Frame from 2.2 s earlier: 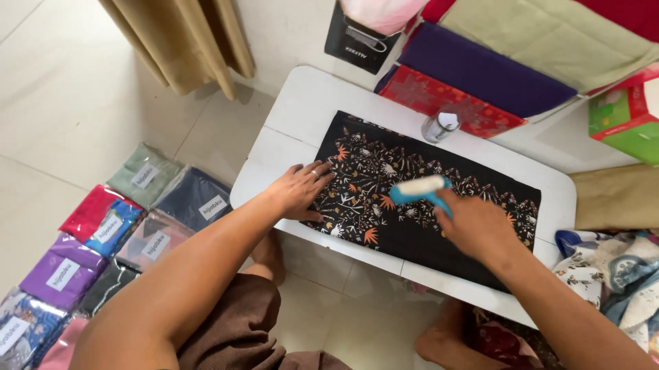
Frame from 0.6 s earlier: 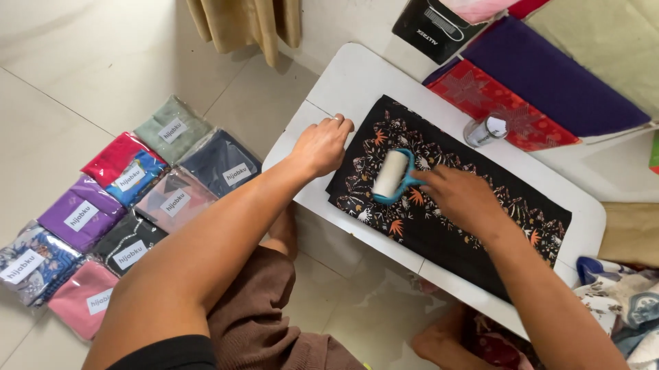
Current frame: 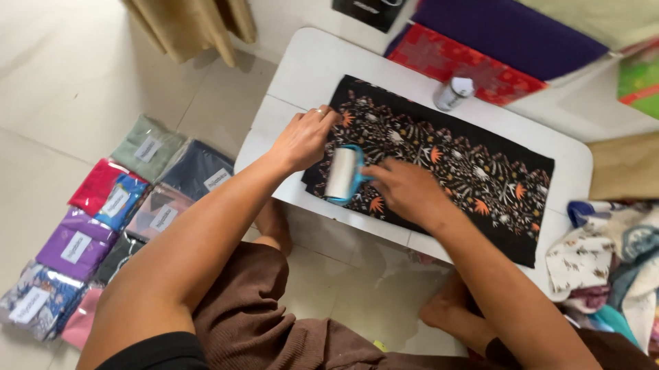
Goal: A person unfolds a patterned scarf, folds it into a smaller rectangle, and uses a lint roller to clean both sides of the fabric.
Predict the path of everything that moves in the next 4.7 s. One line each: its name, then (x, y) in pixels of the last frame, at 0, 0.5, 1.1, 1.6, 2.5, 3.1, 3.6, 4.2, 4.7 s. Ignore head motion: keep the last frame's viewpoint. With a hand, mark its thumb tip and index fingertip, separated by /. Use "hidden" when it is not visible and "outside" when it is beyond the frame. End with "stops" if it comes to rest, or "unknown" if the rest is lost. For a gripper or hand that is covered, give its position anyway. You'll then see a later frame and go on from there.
black floral scarf: (432, 166) (446, 160) (443, 166) (436, 169) (440, 180) (444, 183) (443, 181) (450, 176) (440, 188)
blue lint roller: (353, 175) (438, 190) (541, 230) (545, 159) outside outside stops
left hand: (320, 133)/(337, 121) (324, 162)/(343, 135) (335, 152)/(345, 135) (342, 148)/(349, 129) (368, 115)/(381, 81) (368, 121)/(385, 83) (365, 109)/(375, 92) (325, 184)/(339, 177) (377, 118)/(394, 98)
right hand: (375, 185)/(365, 175) (463, 204)/(454, 191) (564, 253)/(567, 242) (563, 172)/(570, 165) outside (537, 157)/(538, 124) (561, 182)/(560, 170) (555, 272)/(539, 256) (481, 218)/(490, 197)

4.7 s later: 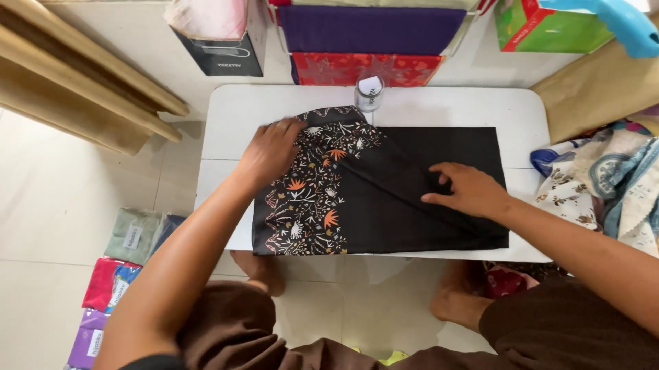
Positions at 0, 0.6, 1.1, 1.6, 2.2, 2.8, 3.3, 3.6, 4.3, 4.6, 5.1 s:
black floral scarf: (379, 188) (379, 192) (382, 196) (382, 199) (379, 198) (379, 201) (380, 201) (383, 199) (385, 199) (389, 201) (379, 194)
left hand: (297, 150)/(304, 127) (301, 159)/(303, 155) (278, 238)/(272, 213) (280, 251)/(278, 246) (257, 246)/(260, 242) (255, 245)/(268, 237) (246, 241)/(243, 239) (273, 249)/(248, 252) (256, 241)/(251, 244) (258, 266)/(258, 254) (253, 252)/(251, 232)
right hand: (428, 200)/(433, 176) (419, 233)/(412, 217) (429, 256)/(420, 224) (422, 257)/(413, 236) (428, 246)/(418, 233) (429, 247)/(419, 234) (430, 248)/(420, 234) (430, 249)/(419, 234) (430, 249)/(419, 233) (433, 249)/(421, 234) (458, 252)/(447, 234)

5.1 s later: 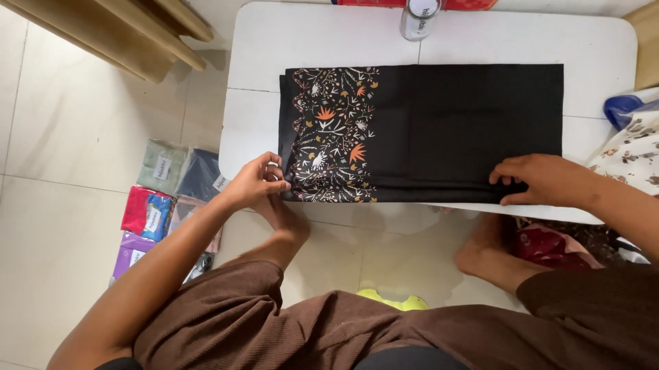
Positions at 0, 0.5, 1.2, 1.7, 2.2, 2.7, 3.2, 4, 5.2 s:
black floral scarf: (422, 134) (421, 135) (421, 134) (427, 139) (405, 133) (408, 137) (407, 137) stops
left hand: (285, 188)/(283, 168) (279, 155)/(281, 148) (269, 166)/(264, 169) (285, 154)/(277, 164) (295, 194)/(295, 178) (290, 187)/(291, 178) (288, 181)/(287, 174) stops
right hand: (506, 203)/(495, 183) (529, 188)/(524, 181) (517, 203)/(521, 186) (498, 197)/(506, 189) (562, 198)/(562, 180) (559, 201)/(553, 185) (570, 180)/(556, 160) (561, 189)/(570, 179) (564, 195)/(563, 188)

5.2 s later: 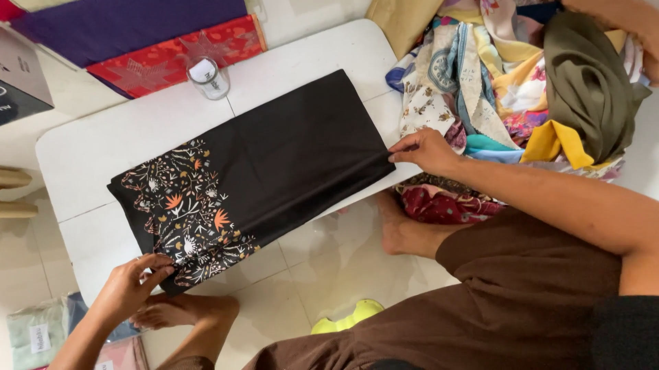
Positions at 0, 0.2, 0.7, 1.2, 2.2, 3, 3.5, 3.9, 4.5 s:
black floral scarf: (253, 182) (253, 185) (254, 179) (254, 179) (278, 175) (274, 163) (256, 177) (257, 163) (248, 167)
blue lint roller: hidden hidden hidden hidden hidden hidden outside outside (388, 133)
left hand: (169, 276)/(168, 269) (169, 277)/(169, 269) (170, 293)/(170, 278) (169, 293)/(167, 281) (134, 188)/(138, 163) (177, 224)/(162, 191) (187, 249)/(162, 210) (185, 244)/(168, 209) (186, 285)/(188, 260)
right hand: (394, 163)/(391, 158) (398, 164)/(393, 159) (396, 177)/(396, 149) (400, 172)/(407, 169) (345, 89)/(326, 72) (318, 153)/(295, 113) outside outside (409, 130)/(393, 123)

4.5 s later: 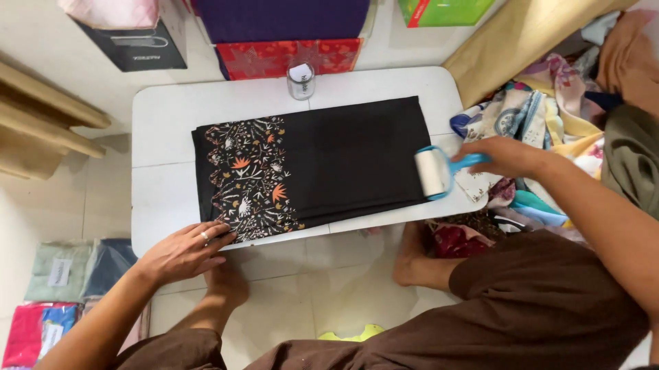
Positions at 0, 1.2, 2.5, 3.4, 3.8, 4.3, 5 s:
black floral scarf: (312, 166) (311, 172) (312, 177) (314, 181) (313, 175) (306, 172) (329, 165)
blue lint roller: (445, 170) (298, 173) (236, 147) (438, 122) (404, 104) (430, 194) outside
left hand: (225, 258)/(233, 236) (187, 229)/(186, 215) (219, 240)/(219, 229) (223, 229)/(216, 222) (225, 228)/(220, 205) (221, 228)/(217, 203) (225, 193)/(224, 159)
right hand: (466, 171)/(452, 161) (309, 171)/(302, 165) (254, 143)/(244, 137) (458, 130)/(451, 119) (417, 122)/(419, 110) (446, 196)/(446, 183) outside

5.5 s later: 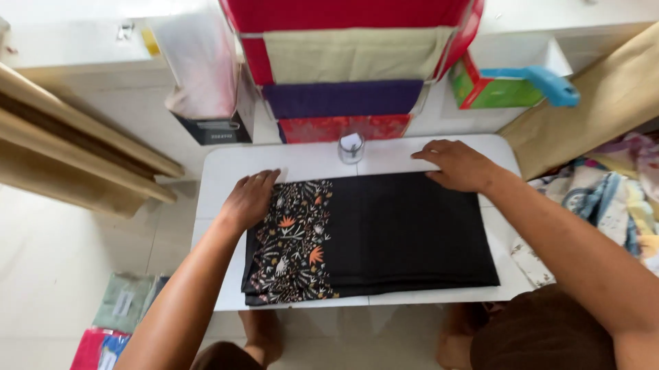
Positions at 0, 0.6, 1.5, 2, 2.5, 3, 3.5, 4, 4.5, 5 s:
black floral scarf: (368, 236) (369, 219) (362, 236) (362, 235) (365, 238) (361, 228) (352, 227) (355, 230) stops
blue lint roller: (527, 76) (527, 76) (527, 76) (527, 76) (527, 76) (527, 76) (489, 58) (459, 209) (473, 207) (398, 218)
left hand: (262, 195)/(277, 170) (259, 185)/(260, 176) (239, 270)/(252, 257) (255, 261)/(254, 250) (287, 268)/(284, 222) (282, 250)/(284, 207) (266, 246)/(265, 210) (263, 253)/(262, 217) (259, 254)/(252, 213) (251, 252)/(245, 219)
right hand: (434, 171)/(421, 154) (469, 173)/(467, 166) (488, 253)/(471, 248) (454, 249)/(456, 235) (439, 263)/(426, 213) (503, 92)/(557, 53) (517, 84)/(518, 60) (481, 214)/(470, 201) (506, 209)/(486, 196) (421, 221)/(407, 209)

